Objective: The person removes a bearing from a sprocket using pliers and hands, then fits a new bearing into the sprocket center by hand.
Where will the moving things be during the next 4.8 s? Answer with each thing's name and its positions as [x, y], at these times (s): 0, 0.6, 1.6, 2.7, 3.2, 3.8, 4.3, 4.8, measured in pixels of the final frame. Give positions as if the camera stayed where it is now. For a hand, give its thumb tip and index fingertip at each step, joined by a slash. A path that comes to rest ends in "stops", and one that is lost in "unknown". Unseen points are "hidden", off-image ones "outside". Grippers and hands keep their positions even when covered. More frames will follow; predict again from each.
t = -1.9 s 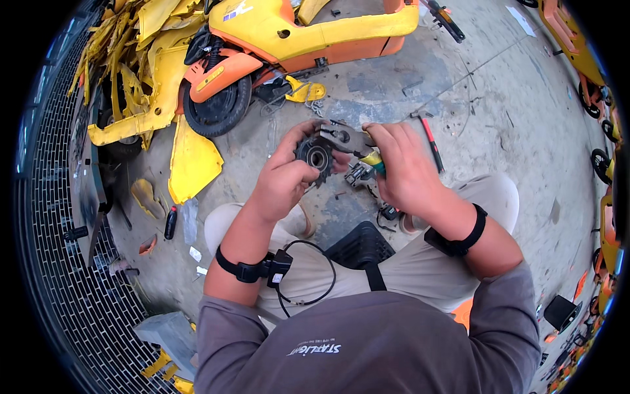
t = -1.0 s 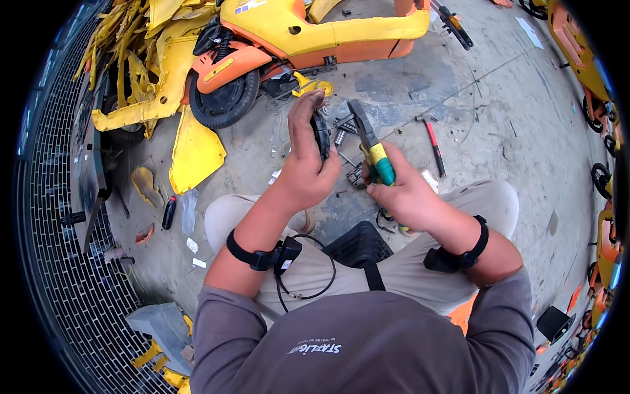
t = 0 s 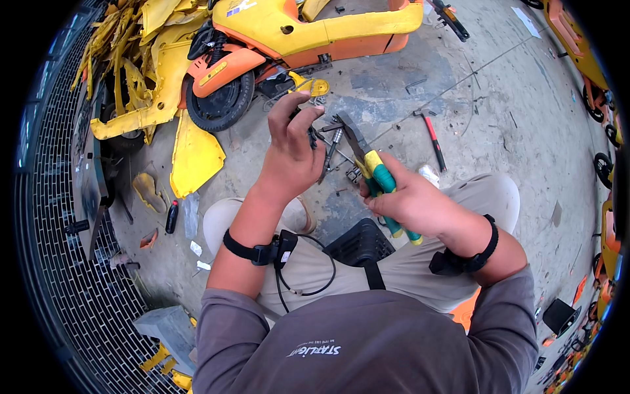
black toothed sprocket: [312, 137] [316, 147] [316, 135] [307, 143] [305, 141] [306, 179] [305, 144] [306, 138]
round metal bearing: hidden hidden hidden hidden hidden [308, 178] [307, 141] [311, 147]
pliers with green and yellow handles: [371, 164] [379, 171] [362, 156] [377, 147] [368, 159] [373, 159] [389, 134] [371, 149]
left hand: [312, 135]/[316, 107] [315, 144]/[326, 122] [328, 144]/[318, 113] [323, 154]/[307, 105] [316, 142]/[303, 105] [298, 136]/[340, 158] [289, 131]/[314, 110] [337, 161]/[308, 103]
right hand: [371, 204]/[362, 170] [390, 203]/[372, 185] [370, 188]/[371, 145] [384, 177]/[374, 135] [379, 192]/[365, 150] [391, 156]/[368, 127] [393, 160]/[383, 116] [379, 177]/[366, 135]

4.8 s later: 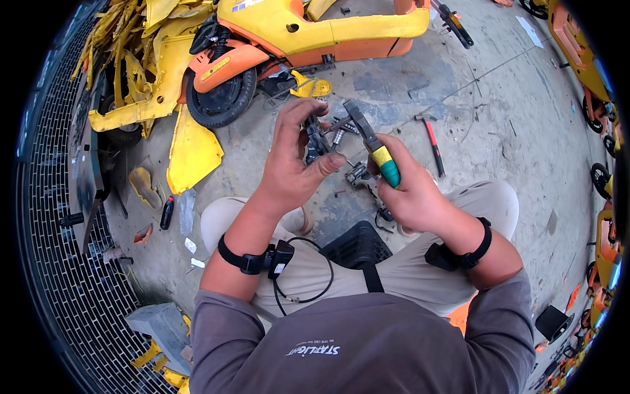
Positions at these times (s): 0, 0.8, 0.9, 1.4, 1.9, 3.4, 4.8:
black toothed sprocket: [315, 139] [322, 161] [310, 172] [298, 126] [318, 137] [314, 139] [320, 140]
round metal bearing: [319, 148] [326, 159] [313, 170] [301, 124] [321, 134] [316, 136] [324, 136]
pliers with green and yellow handles: [378, 153] [382, 157] [382, 157] [386, 146] [384, 148] [400, 143] [387, 151]
left hand: [346, 164]/[318, 103] [300, 126]/[345, 144] [296, 119]/[345, 168] [281, 137]/[294, 90] [337, 176]/[312, 103] [288, 121]/[325, 112] [341, 181]/[315, 109]
right hand: [385, 181]/[373, 138] [390, 175]/[381, 130] [398, 167]/[380, 128] [395, 171]/[385, 129] [390, 181]/[384, 134] [406, 167]/[393, 123] [396, 180]/[391, 133]

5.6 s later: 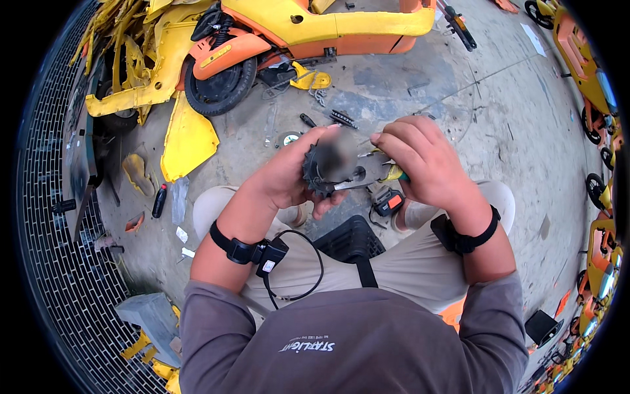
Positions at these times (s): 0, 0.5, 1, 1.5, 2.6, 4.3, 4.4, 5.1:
black toothed sprocket: [320, 169] [325, 119] [332, 117] [342, 129] [345, 142] [323, 105] [321, 105] [337, 118]
round metal bearing: [325, 120] [324, 119] [332, 117] [342, 129] [346, 141] [322, 105] [320, 105] [345, 116]
pliers with green and yellow handles: [389, 167] [396, 123] [394, 121] [389, 120] [380, 127] [392, 172] [388, 173] hidden
left hand: [323, 119]/[348, 167] [303, 109]/[318, 108] [320, 121]/[325, 103] [334, 125]/[337, 115] [350, 141]/[342, 127] [314, 99]/[318, 92] [314, 99]/[320, 93] [327, 88]/[373, 85]
right hand: [406, 163]/[377, 132] [387, 147]/[384, 124] [381, 142]/[379, 116] [373, 140]/[373, 116] [363, 148]/[365, 129] [382, 165]/[385, 169] [380, 165]/[384, 170] [359, 134]/[357, 119]

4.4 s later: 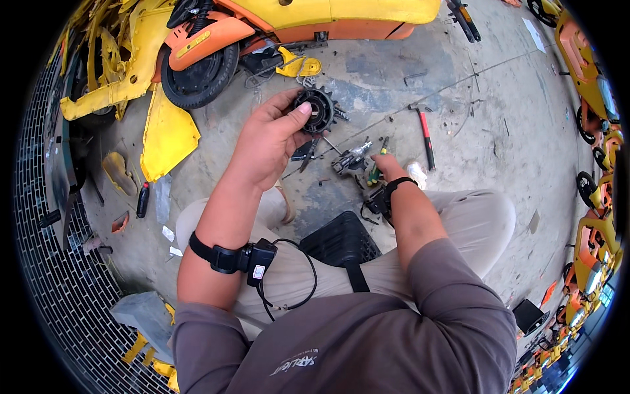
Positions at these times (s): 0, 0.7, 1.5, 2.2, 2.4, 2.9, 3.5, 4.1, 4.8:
black toothed sprocket: [314, 110] [338, 137] [329, 125] [321, 128] [320, 134] [324, 135] [329, 134] [334, 136] [347, 145]
round metal bearing: [313, 110] [349, 137] [352, 132] [397, 103] [399, 103] [393, 105] [398, 95] [399, 94] [395, 87]
left hand: [307, 105]/[313, 94] [327, 99]/[384, 95] [305, 83]/[356, 86] [287, 83]/[349, 85] [287, 85]/[351, 89] [287, 86]/[354, 94] [298, 84]/[354, 98] [301, 86]/[359, 102] [335, 107]/[363, 123]
right hand: [371, 156]/[375, 161] [366, 161]/[366, 144] [358, 160]/[360, 141] [399, 128]/[395, 106] [408, 124]/[390, 105] [414, 100]/[386, 97] [415, 105]/[391, 96] [416, 106]/[394, 95] [407, 98]/[388, 84]

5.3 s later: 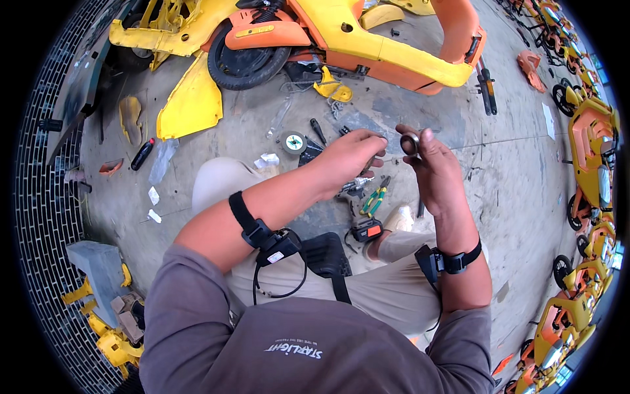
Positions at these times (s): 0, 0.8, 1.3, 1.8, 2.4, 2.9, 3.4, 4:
black toothed sprocket: [370, 163] [359, 127] hidden hidden hidden hidden hidden [183, 259]
white paper scrap: hidden hidden [188, 280] [188, 280] [188, 280] [193, 279] [197, 279] [180, 251]
left hand: [382, 138]/[385, 145] [370, 88]/[387, 101] [401, 116]/[401, 128] [420, 98]/[414, 102] [178, 30]/[184, 30] [195, 268]/[196, 270] [206, 280]/[203, 276] [181, 252]/[182, 249]
right hand: [410, 150]/[403, 132] [377, 99]/[373, 95] [403, 128]/[399, 118] [425, 104]/[424, 94] [401, 78]/[393, 72] [400, 90]/[395, 89] [409, 102]/[404, 105] [379, 100]/[373, 103]

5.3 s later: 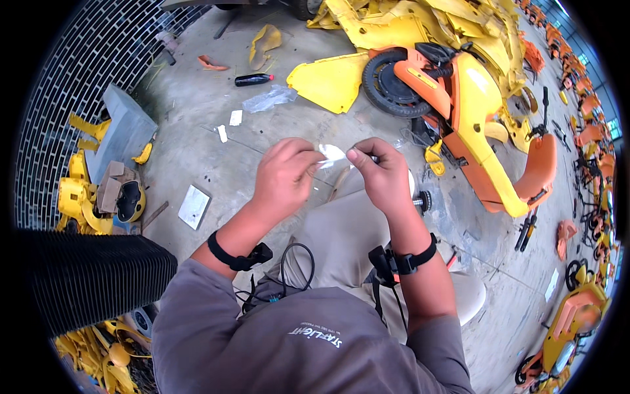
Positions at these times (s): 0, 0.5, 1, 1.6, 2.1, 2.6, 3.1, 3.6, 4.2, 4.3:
black toothed sprocket: hidden hidden [204, 128] [472, 182] [482, 202] [481, 206] [476, 198] [477, 207] [484, 213] [484, 213]
white paper scrap: [331, 154] [316, 157] hidden hidden hidden hidden hidden hidden hidden hidden
small white paper strip: hidden [364, 145] [387, 152] [490, 199] [496, 218] [494, 218] [491, 210] [491, 220] [499, 226] [499, 226]
left hand: [315, 167]/[320, 159] [297, 171]/[306, 170] [217, 124]/[206, 114] [486, 197]/[482, 193] [494, 213]/[492, 207] [491, 220]/[486, 215] [488, 209]/[483, 209] [488, 219]/[485, 219] [496, 224]/[490, 225] [497, 225]/[490, 226]
right hand: [350, 158]/[354, 157] [370, 143]/[368, 143] [400, 152]/[385, 151] [500, 204]/[489, 198] [504, 221]/[495, 218] [502, 222]/[494, 217] [509, 224]/[504, 221] [506, 241]/[505, 227] [491, 231]/[510, 223] [490, 230]/[512, 224]

